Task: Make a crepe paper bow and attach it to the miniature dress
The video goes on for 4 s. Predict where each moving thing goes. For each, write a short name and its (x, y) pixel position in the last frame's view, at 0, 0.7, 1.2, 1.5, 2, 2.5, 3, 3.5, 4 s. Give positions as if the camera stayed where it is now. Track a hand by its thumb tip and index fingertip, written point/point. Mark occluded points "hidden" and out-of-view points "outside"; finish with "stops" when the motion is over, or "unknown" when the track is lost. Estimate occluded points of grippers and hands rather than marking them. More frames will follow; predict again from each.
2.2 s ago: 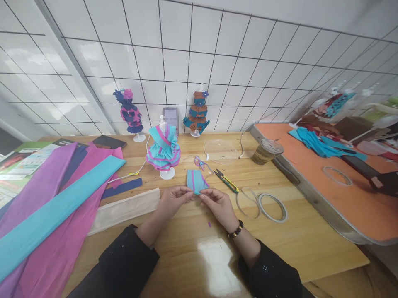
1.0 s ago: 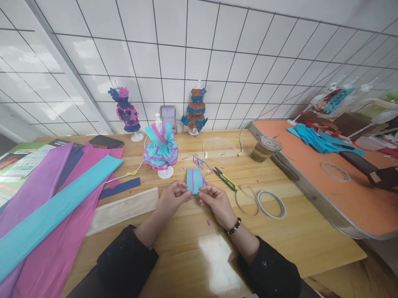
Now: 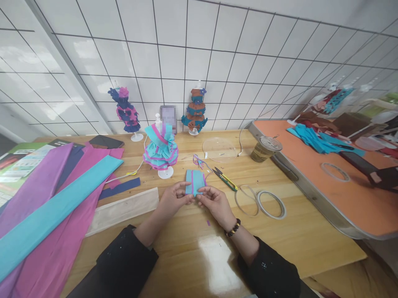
left hand: (194, 195)/(192, 183) (195, 197)/(195, 191) (195, 197)/(195, 192) stops

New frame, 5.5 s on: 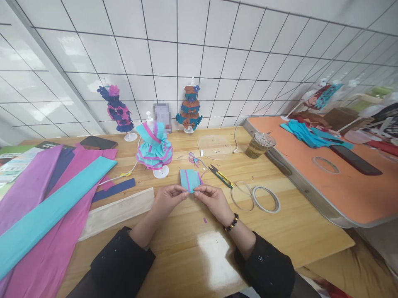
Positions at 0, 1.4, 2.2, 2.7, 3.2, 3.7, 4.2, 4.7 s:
left hand: (190, 194)/(188, 194) (191, 196)/(188, 183) (190, 196)/(189, 187) (189, 195)/(191, 190) (189, 194)/(192, 190) (188, 193)/(191, 191) (187, 194)/(189, 191) (187, 193)/(188, 191)

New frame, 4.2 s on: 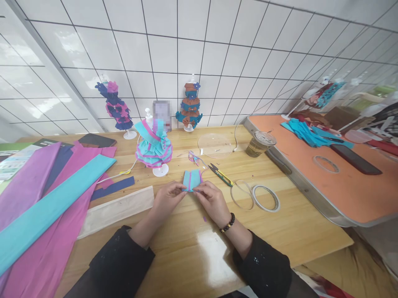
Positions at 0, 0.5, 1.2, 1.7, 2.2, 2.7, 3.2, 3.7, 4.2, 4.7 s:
left hand: (187, 192)/(188, 189) (187, 192)/(187, 190) (188, 192)/(189, 192) (188, 193)/(190, 193) (189, 192)/(188, 191) (189, 193)/(188, 192) (189, 193)/(186, 180) (189, 194)/(188, 180) (188, 194)/(188, 181) (188, 194)/(190, 189)

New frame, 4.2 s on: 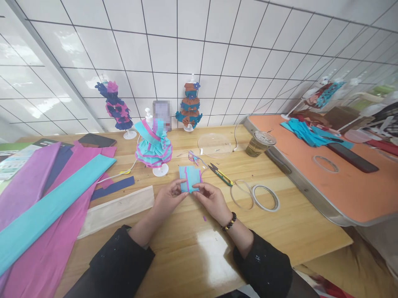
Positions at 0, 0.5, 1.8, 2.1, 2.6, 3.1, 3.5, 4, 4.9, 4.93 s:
left hand: (188, 193)/(188, 181) (188, 194)/(190, 189) (187, 192)/(189, 190) (188, 193)/(189, 190) (188, 192)/(189, 191) (189, 192)/(191, 192) (188, 191)/(190, 190) (188, 192)/(188, 190) (188, 192)/(187, 186) (188, 192)/(188, 185)

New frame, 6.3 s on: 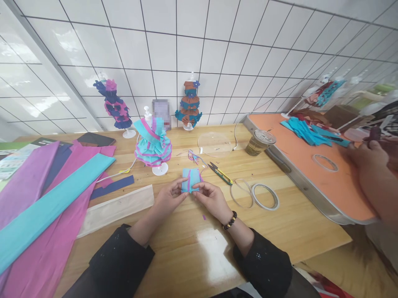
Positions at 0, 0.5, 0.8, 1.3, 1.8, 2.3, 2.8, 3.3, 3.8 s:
left hand: (189, 194)/(189, 180) (188, 192)/(189, 185) (187, 191)/(189, 185) (188, 192)/(190, 186) (188, 191)/(190, 186) (188, 191)/(190, 188) (187, 191)/(187, 187) (187, 190)/(188, 191) (188, 194)/(190, 186)

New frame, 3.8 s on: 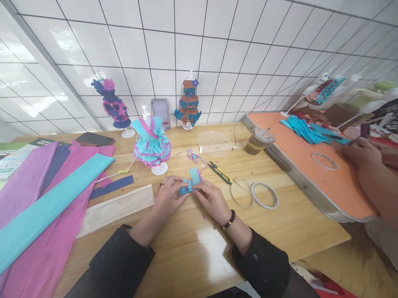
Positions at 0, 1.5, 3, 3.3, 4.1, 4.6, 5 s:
left hand: (187, 193)/(189, 186) (186, 190)/(186, 188) (186, 191)/(184, 186) (186, 189)/(181, 179) (187, 190)/(183, 175) (188, 192)/(184, 175) (189, 193)/(182, 171)
right hand: (196, 192)/(191, 191) (196, 190)/(193, 187) (195, 191)/(196, 187) (195, 190)/(197, 187) (195, 191)/(196, 188) (192, 195)/(195, 187) (194, 192)/(197, 185)

